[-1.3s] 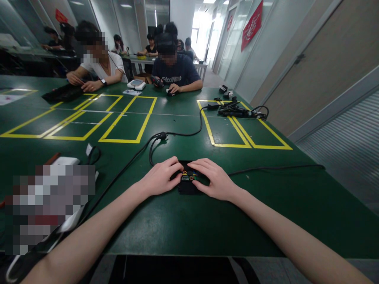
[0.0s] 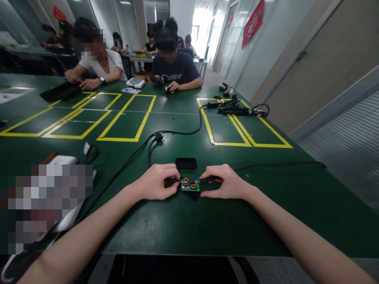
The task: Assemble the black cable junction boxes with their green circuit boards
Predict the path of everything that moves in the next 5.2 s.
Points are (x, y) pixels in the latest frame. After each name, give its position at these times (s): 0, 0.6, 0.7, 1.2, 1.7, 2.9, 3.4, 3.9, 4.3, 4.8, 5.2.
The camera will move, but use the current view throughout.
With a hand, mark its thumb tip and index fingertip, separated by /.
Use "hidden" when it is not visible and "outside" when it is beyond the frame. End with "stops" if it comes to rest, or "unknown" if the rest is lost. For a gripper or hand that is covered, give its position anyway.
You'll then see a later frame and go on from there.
shallow black junction box base: (192, 194) (192, 194) (192, 194) (192, 194) (192, 194) (188, 187) (189, 183) stops
left hand: (175, 184)/(177, 185) (174, 183)/(174, 185) (174, 183)/(174, 184) (172, 183)/(170, 186) (172, 179)/(170, 182) (177, 180)/(174, 185) (180, 175)/(173, 180) (184, 188)/(179, 175) (184, 185)/(185, 170) (182, 185)/(189, 162) (182, 185)/(189, 160)
right hand: (200, 194)/(202, 184) (201, 188)/(203, 188) (201, 187)/(203, 187) (198, 182)/(201, 185) (196, 180)/(198, 182) (196, 187)/(200, 183) (197, 183)/(201, 181) (198, 173)/(195, 167) (197, 170)/(192, 169) (199, 169)/(193, 157) (198, 171)/(194, 164)

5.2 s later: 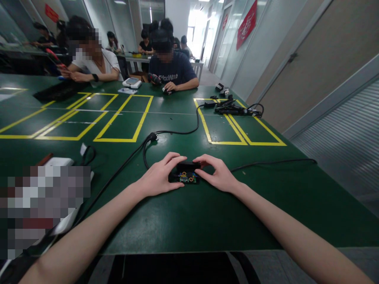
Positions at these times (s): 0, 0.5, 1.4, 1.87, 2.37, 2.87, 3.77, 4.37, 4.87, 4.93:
deep black junction box cover: (188, 166) (187, 174) (189, 175) (190, 174) (190, 172) (192, 172) (271, 136) (256, 141) stops
shallow black junction box base: (188, 182) (188, 181) (189, 181) (190, 180) (191, 177) (193, 178) (270, 139) (255, 145) stops
left hand: (181, 184)/(187, 160) (182, 183)/(183, 175) (186, 182)/(183, 174) (186, 179)/(189, 167) (185, 176)/(187, 169) (189, 177)/(190, 168) (185, 180)/(189, 177) (184, 182)/(187, 180) stops
right hand: (196, 170)/(192, 164) (194, 181)/(191, 176) (190, 182)/(189, 175) (190, 181)/(187, 172) (191, 180)/(188, 168) (192, 180)/(196, 174) (266, 138)/(275, 139) (256, 145)/(258, 144) (257, 145)/(260, 141) (257, 145)/(261, 141)

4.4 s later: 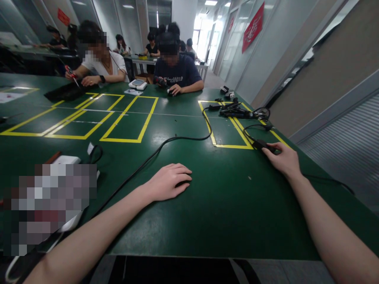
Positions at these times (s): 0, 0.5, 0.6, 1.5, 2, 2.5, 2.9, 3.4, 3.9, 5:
green circuit board with black cables: hidden hidden hidden hidden (266, 145) (265, 146) (236, 153) (203, 190) (203, 184) (196, 176)
deep black junction box cover: (262, 145) (264, 144) (263, 144) (268, 143) (271, 143) (253, 151) (233, 160) (198, 176) (197, 163) (196, 160)
shallow black junction box base: (261, 149) (262, 148) (262, 148) (261, 148) (261, 148) (256, 147) (227, 157) (208, 205) (196, 183) (196, 183)
left hand: (188, 184)/(191, 183) (189, 185)/(191, 183) (189, 184)/(192, 183) (189, 185)/(192, 183) (189, 185)/(192, 183) (189, 185)/(192, 183) (189, 185)/(192, 183) (199, 206)/(196, 190) (197, 198)/(198, 165) (187, 174)/(190, 165)

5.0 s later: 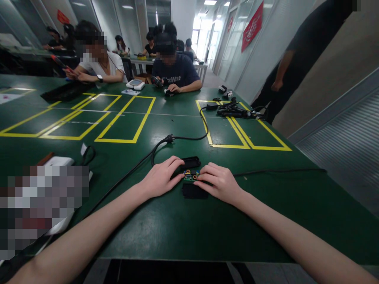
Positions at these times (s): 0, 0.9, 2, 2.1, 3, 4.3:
green circuit board with black cables: (191, 177) (191, 174) (189, 167) (190, 169) (190, 178) (191, 179)
left hand: (183, 175)/(185, 166) (183, 172)/(184, 165) (179, 167)/(180, 165) (178, 168)/(179, 167) (177, 177)/(180, 176) (186, 179)/(186, 166)
right hand: (196, 182)/(198, 182) (196, 179)/(192, 169) (204, 167)/(205, 170) (203, 169)/(205, 171) (202, 181)/(200, 176) (200, 168)/(196, 170)

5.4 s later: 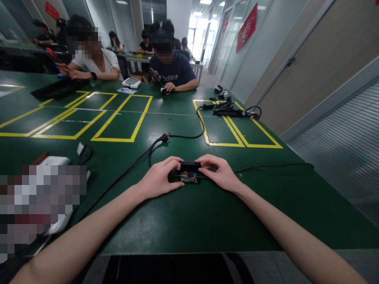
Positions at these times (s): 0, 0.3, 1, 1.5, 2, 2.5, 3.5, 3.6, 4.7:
deep black junction box cover: (189, 166) (189, 167) (190, 175) (191, 179) (190, 178) (191, 177) (191, 179) (192, 178) (255, 128)
shallow black junction box base: (189, 182) (189, 182) (190, 181) (191, 185) (190, 183) (191, 183) (191, 185) (192, 183) (249, 133)
left hand: (181, 183)/(177, 173) (181, 183)/(177, 173) (180, 183)/(183, 176) (181, 183)/(182, 180) (186, 184)/(182, 181) (189, 185)/(186, 174) (188, 183)/(189, 176) (189, 183)/(189, 173) (186, 185)/(195, 178)
right hand: (199, 170)/(194, 164) (199, 171)/(194, 164) (195, 185)/(188, 172) (192, 188)/(188, 175) (191, 185)/(194, 180) (191, 184)/(193, 178) (192, 186)/(190, 177) (192, 185)/(191, 177) (256, 133)/(264, 140)

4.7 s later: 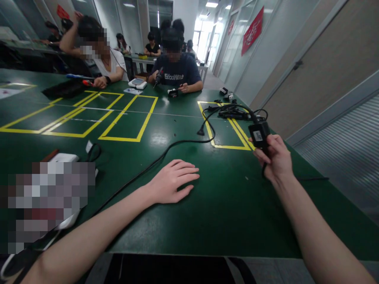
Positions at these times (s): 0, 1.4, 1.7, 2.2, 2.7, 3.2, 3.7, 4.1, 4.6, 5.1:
green circuit board with black cables: hidden (255, 148) (255, 146) (258, 147) (194, 186) (194, 180) (192, 183) (191, 180) (191, 175) (195, 187)
deep black junction box cover: (264, 131) (261, 145) (250, 150) (225, 160) (191, 174) (192, 165) (188, 169) (189, 167) stops
shallow black junction box base: (258, 136) (253, 151) (252, 150) (250, 149) (191, 203) (196, 191) stops
left hand: (191, 186)/(201, 179) (185, 181)/(188, 177) (185, 181)/(188, 177) (185, 181)/(187, 177) (191, 195)/(195, 176) (191, 201)/(197, 163) (190, 189)/(185, 177) (184, 177)/(184, 174) (184, 170)/(177, 173) (182, 184)/(180, 186)
right hand: (265, 135)/(272, 143) (264, 146)/(265, 147) (262, 145)/(278, 137) (251, 151)/(256, 147) (197, 190)/(190, 182) (195, 187)/(190, 169) (195, 194)/(192, 180) (202, 185)/(191, 171) (202, 176)/(197, 168) (205, 184)/(203, 184)

